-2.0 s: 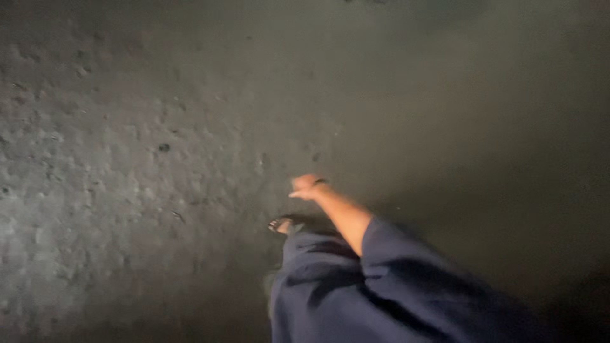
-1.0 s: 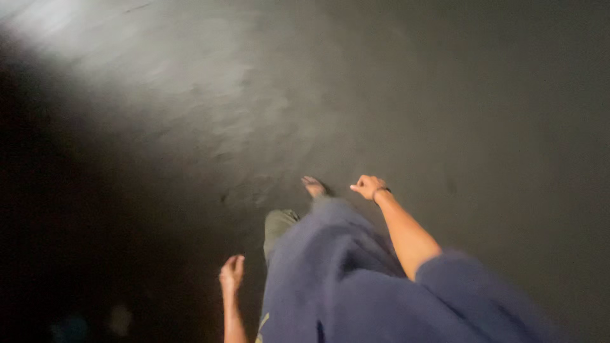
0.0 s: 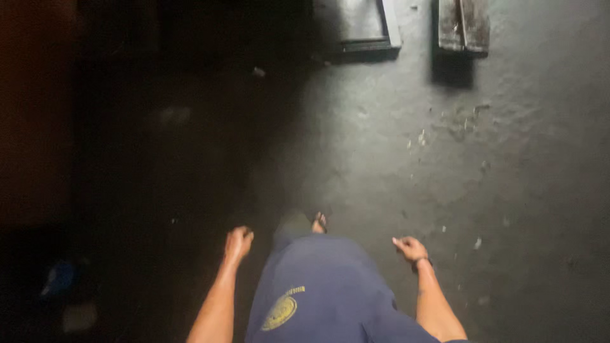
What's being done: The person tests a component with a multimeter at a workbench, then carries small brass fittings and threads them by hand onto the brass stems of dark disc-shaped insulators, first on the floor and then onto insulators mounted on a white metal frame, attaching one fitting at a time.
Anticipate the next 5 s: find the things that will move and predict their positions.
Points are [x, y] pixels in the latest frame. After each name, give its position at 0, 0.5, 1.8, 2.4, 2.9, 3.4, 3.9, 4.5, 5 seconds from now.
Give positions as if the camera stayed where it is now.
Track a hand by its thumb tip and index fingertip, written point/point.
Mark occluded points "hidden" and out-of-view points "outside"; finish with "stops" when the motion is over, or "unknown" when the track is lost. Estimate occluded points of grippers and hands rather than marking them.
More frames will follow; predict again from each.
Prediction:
left hand: [253, 228]/[250, 227] [238, 0]/[235, 4] unknown
right hand: [390, 234]/[396, 240] [354, 22]/[359, 26] outside outside outside outside unknown

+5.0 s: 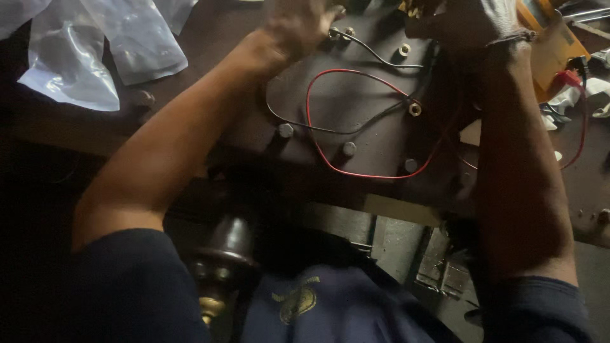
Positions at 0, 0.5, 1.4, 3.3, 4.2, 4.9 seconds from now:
left hand: [339, 22]/[332, 19] [334, 14]/[313, 8] outside outside outside/[339, 3] outside
right hand: [413, 29]/[421, 12] [365, 69]/[367, 54] outside outside unknown

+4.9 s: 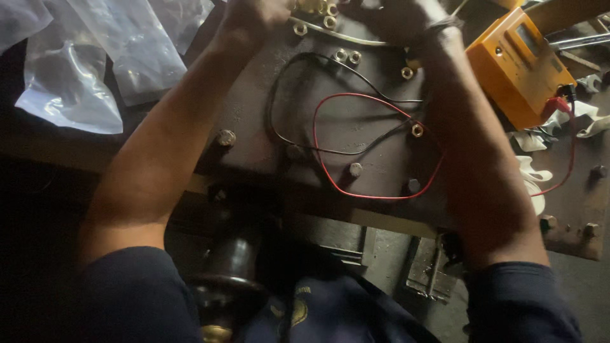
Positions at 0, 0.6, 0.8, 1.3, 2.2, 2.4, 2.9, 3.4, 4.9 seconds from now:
handful of brass nuts: hidden hidden hidden hidden [232, 23] [317, 200] outside outside outside
left hand: [302, 5]/[296, 7] [305, 19]/[299, 12] [294, 20]/[288, 12] [303, 34]/[298, 19] outside [502, 99]/[501, 87] outside outside outside
right hand: [346, 17]/[359, 14] [357, 19]/[367, 5] [356, 18]/[367, 13] [356, 7]/[356, 11] unknown

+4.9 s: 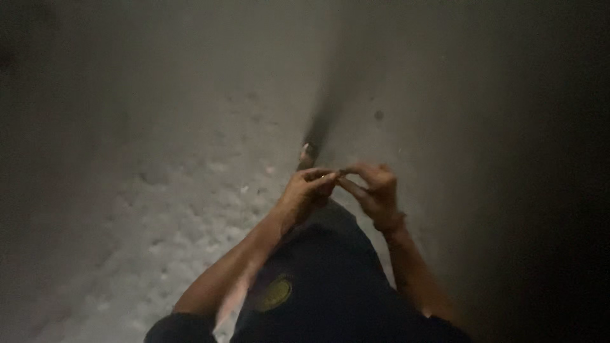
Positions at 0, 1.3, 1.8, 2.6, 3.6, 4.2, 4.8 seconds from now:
handful of brass nuts: [321, 183] outside outside outside outside outside outside
brass hex nut: [340, 173] outside outside outside outside outside outside
left hand: [330, 173]/[335, 172] outside outside outside outside outside outside
right hand: [336, 178]/[341, 172] outside outside outside outside outside outside

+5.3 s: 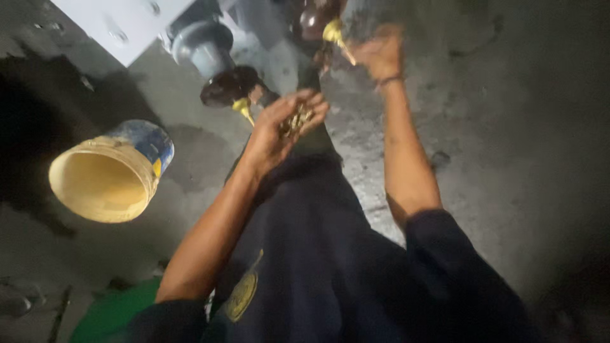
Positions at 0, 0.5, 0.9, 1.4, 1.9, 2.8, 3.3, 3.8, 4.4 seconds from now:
handful of brass nuts: [298, 120] [315, 103] [324, 102] [327, 108] [315, 113] [293, 105] [290, 110] [285, 108] [302, 91]
brass hex nut: [343, 46] [347, 43] [340, 26] stops
brass hex nut: hidden hidden hidden [340, 90] [347, 85] [351, 44] [346, 42] [342, 34] [338, 27]
left hand: [290, 98]/[311, 93] [308, 80]/[330, 78] [322, 82]/[338, 79] [330, 84]/[341, 98] [324, 90]/[331, 99] [292, 87]/[304, 95] [290, 89]/[301, 96] [284, 85]/[299, 91] [297, 67]/[321, 66]
right hand: [352, 29]/[381, 9] [356, 22]/[390, 6] [375, 37]/[387, 25] [336, 98]/[342, 90] [342, 89]/[351, 77] [342, 46]/[349, 46] [336, 50]/[344, 51] [347, 5]/outside [345, 8]/outside

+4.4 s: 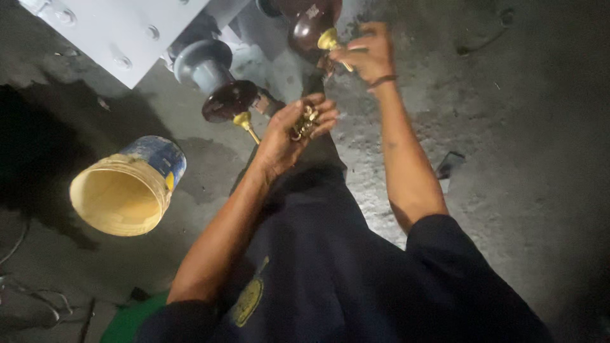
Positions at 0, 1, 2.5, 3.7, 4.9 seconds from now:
handful of brass nuts: [305, 122] [341, 101] [377, 79] [379, 82] [396, 76]
left hand: [299, 100]/[322, 96] [333, 75]/[359, 70] [371, 50]/[384, 57] [376, 56]/[386, 62] [396, 49]/[410, 51]
right hand: [345, 35]/[381, 13] [355, 98]/[360, 79] outside/[443, 0] outside/[449, 3] outside

